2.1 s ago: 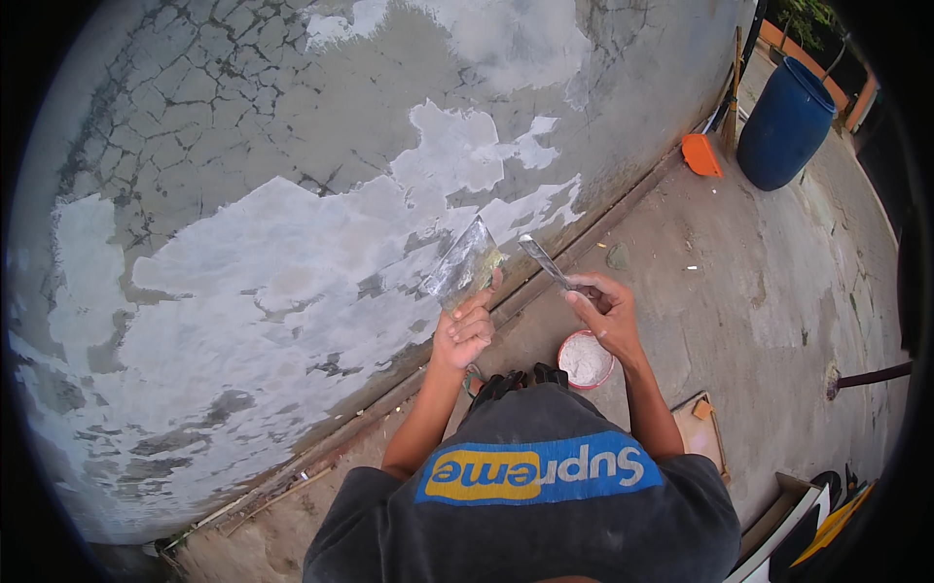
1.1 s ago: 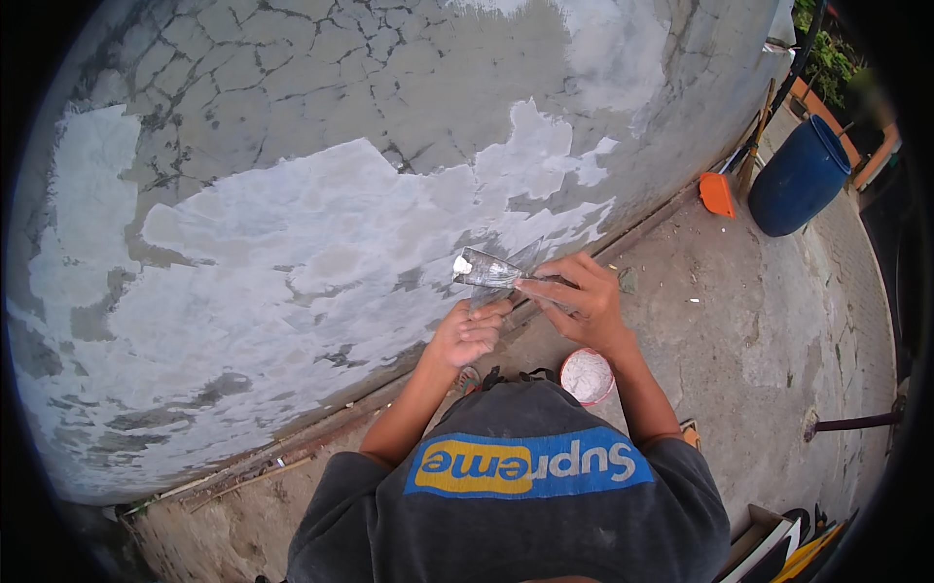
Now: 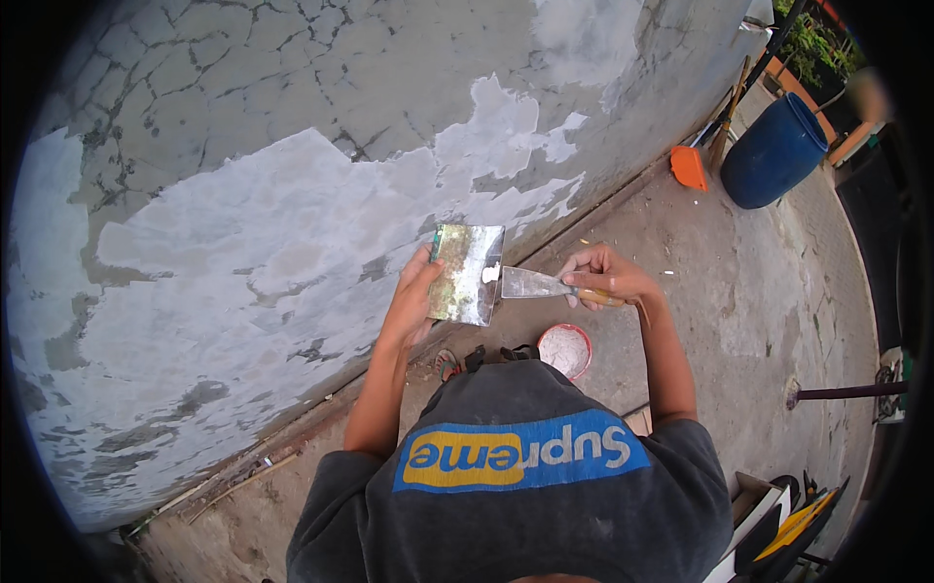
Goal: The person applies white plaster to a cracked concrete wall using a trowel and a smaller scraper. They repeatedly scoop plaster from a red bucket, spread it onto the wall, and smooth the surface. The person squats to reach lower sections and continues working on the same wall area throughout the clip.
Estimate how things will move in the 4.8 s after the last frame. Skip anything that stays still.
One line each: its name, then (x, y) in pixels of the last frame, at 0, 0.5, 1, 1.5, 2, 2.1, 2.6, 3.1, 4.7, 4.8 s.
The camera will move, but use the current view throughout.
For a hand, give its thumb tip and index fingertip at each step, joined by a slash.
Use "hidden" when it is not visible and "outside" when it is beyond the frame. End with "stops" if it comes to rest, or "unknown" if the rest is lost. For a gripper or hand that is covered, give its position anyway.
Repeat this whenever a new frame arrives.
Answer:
wide rectangular metal plastering blade: (466, 274) (470, 273) (480, 259) (480, 265) (507, 282) (505, 278) (499, 256) (472, 187) (467, 180) (463, 172)
narrow putty knife with yellow handle: (556, 287) (555, 278) (499, 310) (499, 312) (487, 321) (495, 325) (420, 334) (377, 360) stops
left hand: (442, 260)/(452, 240) (449, 256)/(459, 239) (457, 257)/(465, 245) (462, 275)/(461, 264) (483, 305)/(463, 281) (485, 307)/(461, 284) (417, 319)/(410, 308) (379, 349)/(390, 342) stops
right hand: (564, 280)/(562, 287) (567, 269)/(560, 273) (488, 281)/(484, 265) (502, 300)/(498, 293) (546, 285)/(535, 289) (541, 285)/(527, 283) (492, 266)/(491, 263) (463, 203)/(475, 191) (453, 198)/(476, 178) (447, 193)/(471, 173)

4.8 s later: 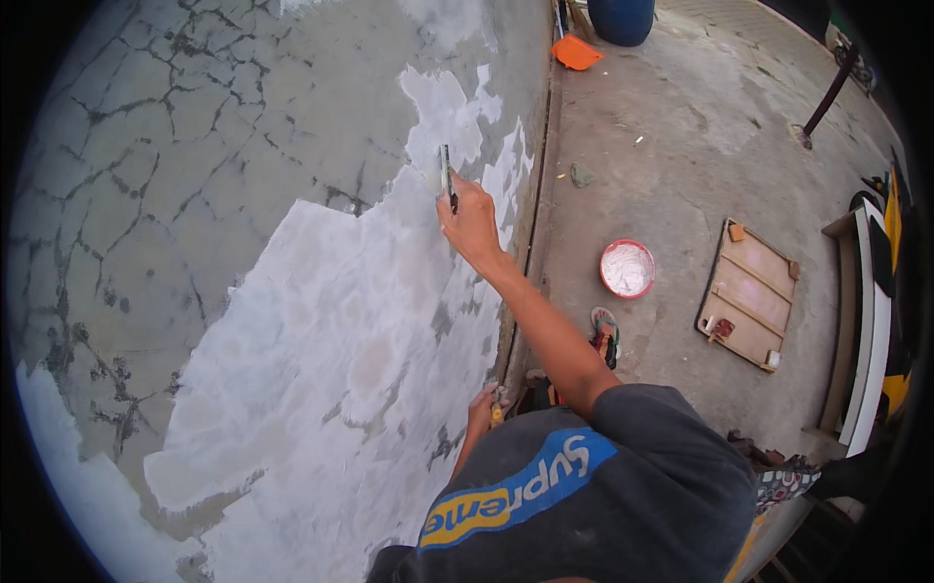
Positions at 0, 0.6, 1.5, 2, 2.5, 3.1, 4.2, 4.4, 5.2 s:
wide rectangular metal plastering blade: (445, 173) (444, 188) (468, 232) (433, 215) (426, 228) (419, 164) (439, 191) (472, 167) (514, 314)
left hand: (491, 396)/(496, 383) (488, 401)/(492, 388) (495, 400)/(500, 388) (496, 408)/(499, 396) (495, 409)/(498, 397) (491, 408)/(494, 395) (489, 406)/(492, 394) (490, 404)/(493, 392) (534, 340)/(526, 323)
right hand: (448, 201)/(452, 169) (447, 217)/(448, 190) (475, 249)/(475, 223) (450, 235)/(450, 213) (429, 243)/(426, 214) (417, 197)/(421, 166) (446, 206)/(453, 197) (473, 171)/(483, 170) (531, 320)/(526, 316)

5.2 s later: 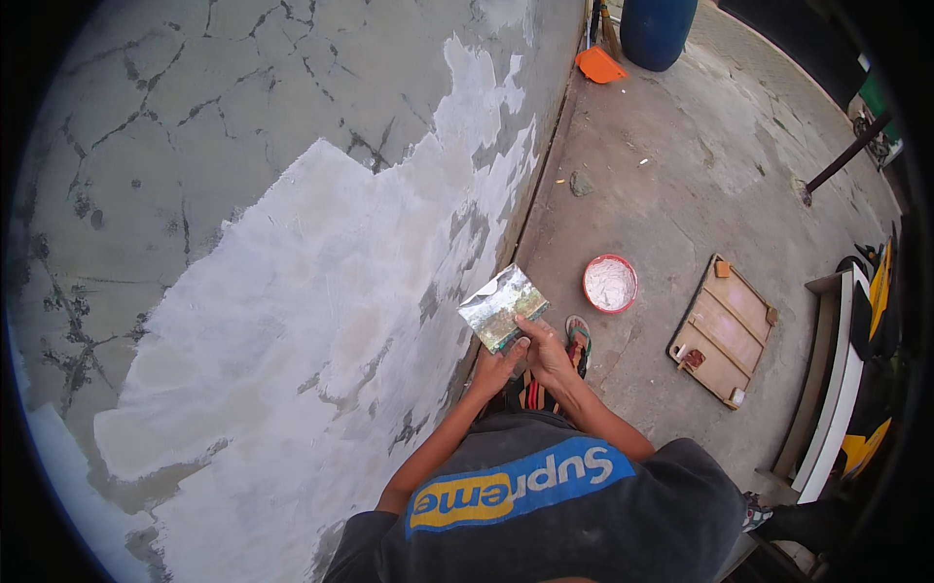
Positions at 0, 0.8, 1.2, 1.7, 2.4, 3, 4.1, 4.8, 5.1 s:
wide rectangular metal plastering blade: (502, 308) (493, 321) (487, 323) (491, 327) (476, 319) (496, 338) (473, 385) stops
narrow putty knife with yellow handle: hidden (537, 300) (572, 301) (557, 299) (558, 292) (576, 288) (511, 231) (467, 242) (486, 205)
left hand: (519, 337)/(511, 318) (481, 327)/(492, 313) (483, 331)/(491, 316) (493, 336)/(497, 321) (477, 329)/(483, 316) (491, 349)/(501, 327) (469, 388)/(468, 385) stops
right hand: (520, 317)/(514, 311) (545, 326)/(548, 309) (589, 309)/(586, 294) (572, 308)/(570, 293) (573, 299)/(572, 285) (591, 291)/(588, 290) (510, 245)/(510, 229) (466, 257)/(469, 229) (491, 225)/(488, 201)

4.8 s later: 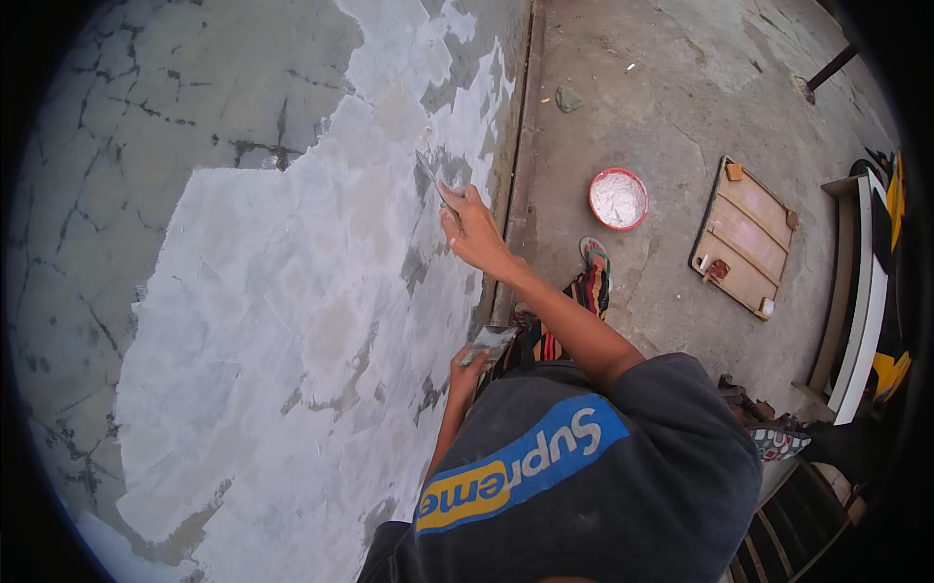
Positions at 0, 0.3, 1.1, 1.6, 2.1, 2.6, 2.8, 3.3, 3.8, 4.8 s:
wide rectangular metal plastering blade: (490, 345) (491, 341) (495, 347) (496, 344) (494, 342) (512, 322) (510, 328) (528, 393) (530, 350) (536, 381)
narrow putty knife with yellow handle: (442, 192) (455, 147) (426, 180) (448, 165) (451, 207) (584, 311) (590, 282) (687, 274) (690, 258) (704, 315)
left hand: (487, 350)/(479, 342) (486, 347)/(482, 340) (492, 354)/(483, 346) (494, 351)/(488, 343) (494, 351)/(483, 342) (505, 325)/(495, 308) (491, 328)/(466, 321) (518, 395)/(517, 394) (534, 347)/(525, 347) (570, 421)/(530, 376)
right hand: (444, 210)/(442, 178) (465, 167)/(456, 142) (425, 215)/(422, 184) (454, 189)/(444, 163) (452, 229)/(445, 198) (593, 311)/(587, 313) (599, 286)/(598, 288) (691, 277)/(689, 277) (695, 263)/(698, 272) (706, 343)/(708, 337)

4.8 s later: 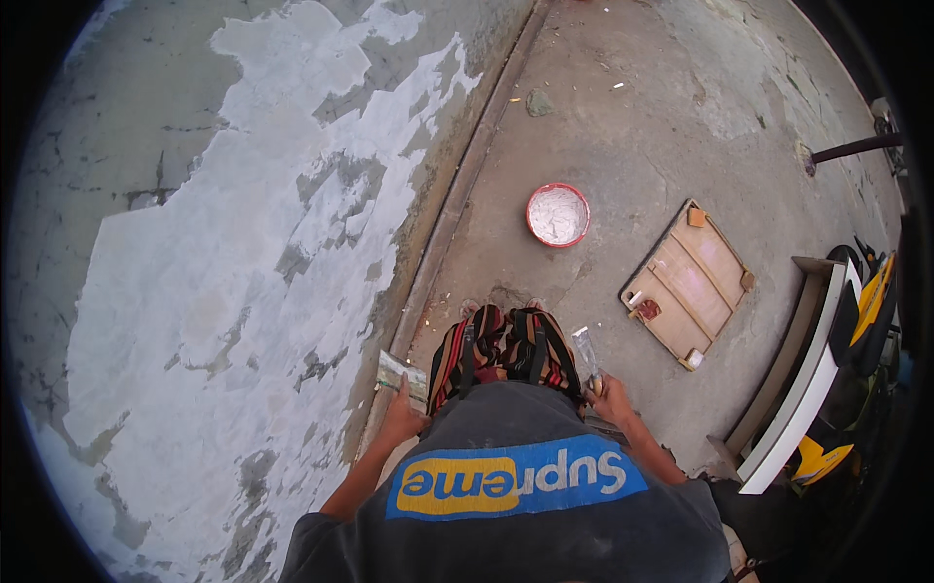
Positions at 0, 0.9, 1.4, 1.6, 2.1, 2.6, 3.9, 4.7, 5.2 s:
wide rectangular metal plastering blade: (403, 379) (497, 232) (500, 226) (507, 219) (495, 220) (504, 224) hidden hidden (474, 229)
narrow putty knife with yellow handle: (590, 361) (560, 227) (556, 227) (550, 228) (563, 219) (559, 225) (354, 235) (388, 200) (533, 194)
left hand: (427, 424)/(399, 373) (493, 242)/(498, 223) (499, 242)/(499, 221) (506, 238)/(506, 216) (496, 241)/(494, 219) (503, 240)/(503, 229) (507, 243)/(508, 238) (511, 250)/(512, 243) (472, 237)/(469, 220)
right hand: (583, 390)/(588, 385) (566, 228)/(567, 228) (558, 229)/(561, 228) (555, 230)/(557, 230) (568, 221)/(568, 227) (562, 224)/(564, 231) (376, 239)/(361, 229) (400, 207)/(390, 192) (540, 201)/(538, 197)

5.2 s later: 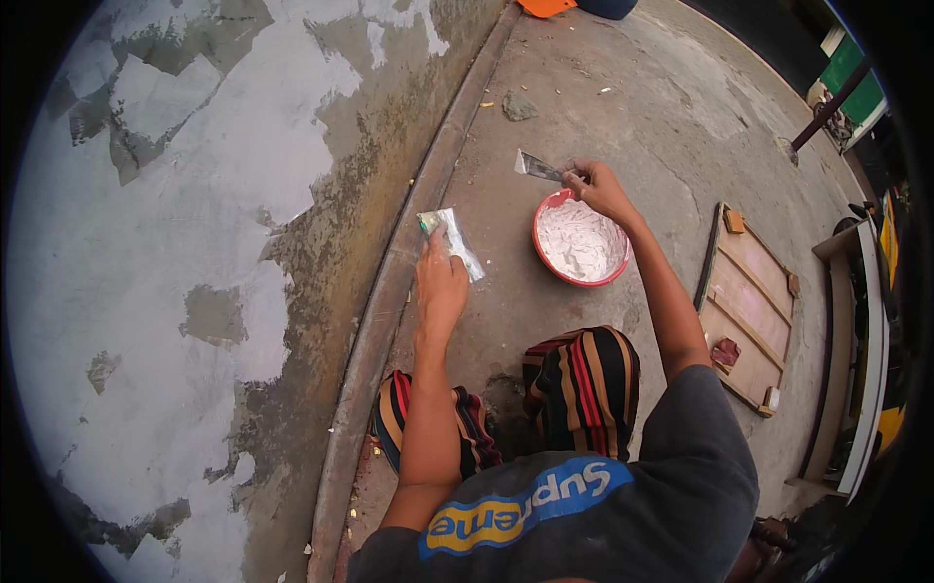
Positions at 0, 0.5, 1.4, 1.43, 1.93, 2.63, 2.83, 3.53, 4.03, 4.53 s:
wide rectangular metal plastering blade: (452, 243) (460, 230) (357, 289) (356, 277) hidden hidden hidden hidden hidden hidden
narrow putty knife with yellow handle: (552, 173) (601, 263) (505, 272) (499, 273) (402, 283) (396, 295) (399, 294) (401, 293) stops
left hand: (450, 259)/(440, 226) (451, 247)/(417, 220) (396, 294)/(368, 287) (397, 300)/(365, 292) (419, 289)/(411, 279) (421, 310)/(412, 296) (423, 310)/(414, 297) (430, 315)/(421, 300) stops
right hand: (567, 181)/(560, 179) (594, 278)/(591, 271) (369, 295)/(353, 263) (367, 290)/(351, 259) unknown

